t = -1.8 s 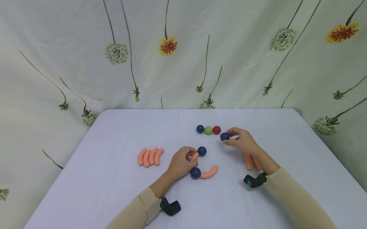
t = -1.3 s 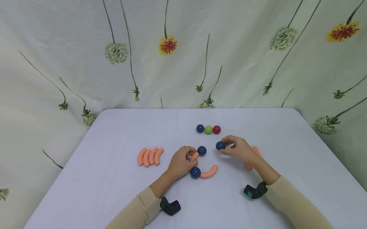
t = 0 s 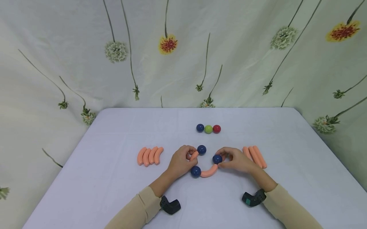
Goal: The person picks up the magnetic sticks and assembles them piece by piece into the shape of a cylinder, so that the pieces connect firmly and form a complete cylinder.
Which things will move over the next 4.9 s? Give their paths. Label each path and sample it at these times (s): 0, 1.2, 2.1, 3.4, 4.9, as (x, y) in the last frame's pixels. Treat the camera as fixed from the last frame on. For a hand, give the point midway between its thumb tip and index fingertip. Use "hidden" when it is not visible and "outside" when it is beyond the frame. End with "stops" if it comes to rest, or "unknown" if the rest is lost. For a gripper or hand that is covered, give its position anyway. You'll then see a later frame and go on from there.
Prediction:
dark blue magnetic ball: (217, 159) (217, 159) (215, 158) (214, 148) (201, 142)
dark blue magnetic ball: (196, 172) (196, 172) (197, 175) (212, 169) (217, 157)
dark blue magnetic ball: (201, 150) (194, 150) (191, 152) (191, 161) (196, 168)
curved peach magnetic stick: (193, 157) (190, 158) (189, 169) (198, 172) (209, 169)
curved peach magnetic stick: (210, 172) (210, 172) (209, 175) (219, 155) (211, 146)
right hand: (209, 160) (209, 159) (191, 176) (202, 170) (206, 156)

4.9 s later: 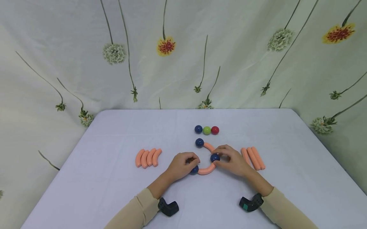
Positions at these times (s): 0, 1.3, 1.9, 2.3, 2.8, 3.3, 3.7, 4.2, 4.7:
curved peach magnetic stick: (156, 156) (156, 156) (156, 155) (157, 155) (157, 154) (160, 155) (161, 157) (167, 150) (180, 150)
left hand: (192, 161) (189, 157) (166, 149) (154, 151) (152, 154) (155, 154) (157, 155) (163, 150) (176, 149)

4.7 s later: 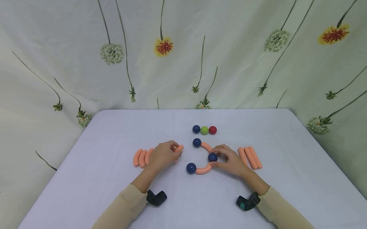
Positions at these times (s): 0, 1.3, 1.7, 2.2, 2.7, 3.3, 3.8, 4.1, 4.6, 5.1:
curved peach magnetic stick: (178, 150) (186, 146) (187, 147) (186, 152) (186, 153) (186, 153) (186, 154) (186, 154) stops
left hand: (173, 149) (182, 146) (182, 147) (181, 151) (181, 152) (181, 153) (180, 155) (180, 156) (180, 155) (182, 150)

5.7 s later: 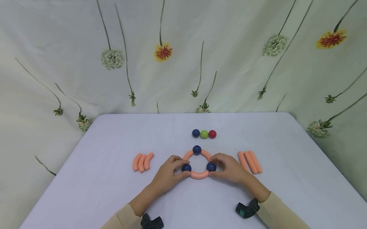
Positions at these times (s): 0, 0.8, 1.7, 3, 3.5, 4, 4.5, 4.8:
dark blue magnetic ball: (211, 167) (199, 176) stops
dark blue magnetic ball: (186, 169) (183, 159) stops
curved peach magnetic stick: (199, 176) (186, 173) stops
curved peach magnetic stick: (207, 155) (208, 164) stops
straight peach magnetic stick: (256, 162) (256, 162) (256, 162) (256, 160) (255, 157) (257, 153) (253, 147) (241, 145)
left hand: (183, 167) (178, 158) stops
right hand: (201, 168) (195, 179) (212, 164) (246, 155) (246, 155) (247, 150) (243, 142) (232, 140)

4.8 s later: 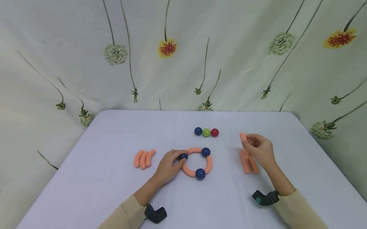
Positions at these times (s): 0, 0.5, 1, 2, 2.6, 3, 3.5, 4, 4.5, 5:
dark blue magnetic ball: (200, 174) (200, 174) (200, 174) (200, 174) (200, 174) (195, 174) (194, 174) (193, 172) stops
dark blue magnetic ball: (183, 156) (183, 156) (183, 156) (183, 156) (183, 156) (182, 154) (183, 152) (183, 152) (185, 150) (186, 149)
straight peach magnetic stick: (245, 144) (226, 145) (213, 149) (205, 160) (203, 161) (199, 162) (198, 162) (197, 162) (196, 159) (193, 161)
left hand: (180, 155) (180, 156) (180, 155) (180, 156) (180, 156) (175, 152) (183, 161) (191, 174) stops
right hand: (236, 140) (218, 140) (205, 144) (198, 157) (195, 160) (190, 168) (188, 171) (188, 170) (203, 163) (224, 160)

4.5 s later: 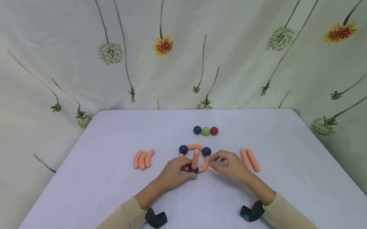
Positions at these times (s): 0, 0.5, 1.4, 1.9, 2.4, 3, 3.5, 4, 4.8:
dark blue magnetic ball: (206, 151) (207, 153) (210, 155) (210, 158) (211, 161) stops
dark blue magnetic ball: (183, 149) (185, 149) (188, 146) (189, 147) stops
curved peach magnetic stick: (183, 167) (183, 165) (183, 159) (183, 160) (184, 160) (184, 159) (185, 155) (185, 155) hidden
curved peach magnetic stick: (205, 165) (205, 166) (204, 167) (203, 170) (202, 173) stops
curved peach magnetic stick: (195, 147) (196, 147) (200, 147) (201, 148) (203, 151) stops
straight peach magnetic stick: (195, 159) (192, 161) (190, 159) (188, 160) stops
straight peach magnetic stick: (253, 160) (253, 160) (253, 160) (255, 158) (255, 157) (250, 151) (241, 147) (230, 146) (214, 149)
right hand: (202, 163) (224, 159) (244, 154) (245, 155) (246, 156) (240, 148) (231, 143) (221, 142) (206, 147)

